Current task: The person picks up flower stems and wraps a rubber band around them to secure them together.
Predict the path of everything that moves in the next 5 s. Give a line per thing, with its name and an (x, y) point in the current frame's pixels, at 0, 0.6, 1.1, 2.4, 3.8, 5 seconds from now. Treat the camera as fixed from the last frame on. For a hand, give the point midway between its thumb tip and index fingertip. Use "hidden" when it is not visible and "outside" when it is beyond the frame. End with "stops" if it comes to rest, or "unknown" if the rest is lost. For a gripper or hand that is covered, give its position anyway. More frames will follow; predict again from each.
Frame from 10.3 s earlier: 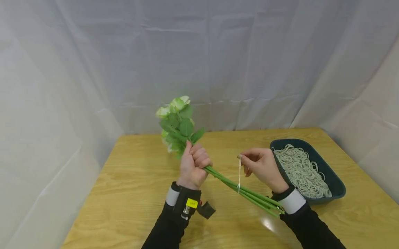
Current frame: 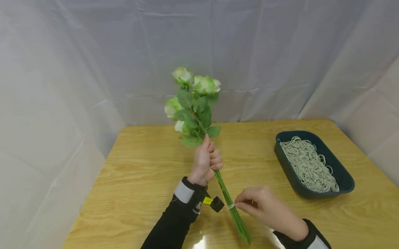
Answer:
bunch of green-white roses: (206, 140) (212, 141) (219, 144) (222, 147) (222, 159) (225, 170)
white rubber band: (232, 206) (233, 213) (236, 220) (238, 222) (232, 225) (232, 232)
left hand: (201, 142) (206, 144) (213, 147) (223, 148) (181, 163) (177, 160)
right hand: (228, 204) (226, 189) (219, 188) (221, 187) (217, 193) (220, 201)

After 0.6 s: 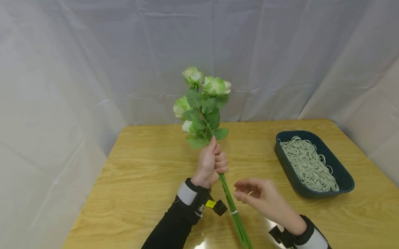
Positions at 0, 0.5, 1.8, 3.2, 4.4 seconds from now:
bunch of green-white roses: (213, 141) (221, 144) (224, 147) (223, 159) (226, 169)
white rubber band: (234, 212) (237, 219) (240, 222) (233, 224) (233, 231)
left hand: (208, 144) (215, 147) (224, 148) (183, 163) (179, 160)
right hand: (228, 188) (220, 187) (223, 186) (218, 193) (221, 200)

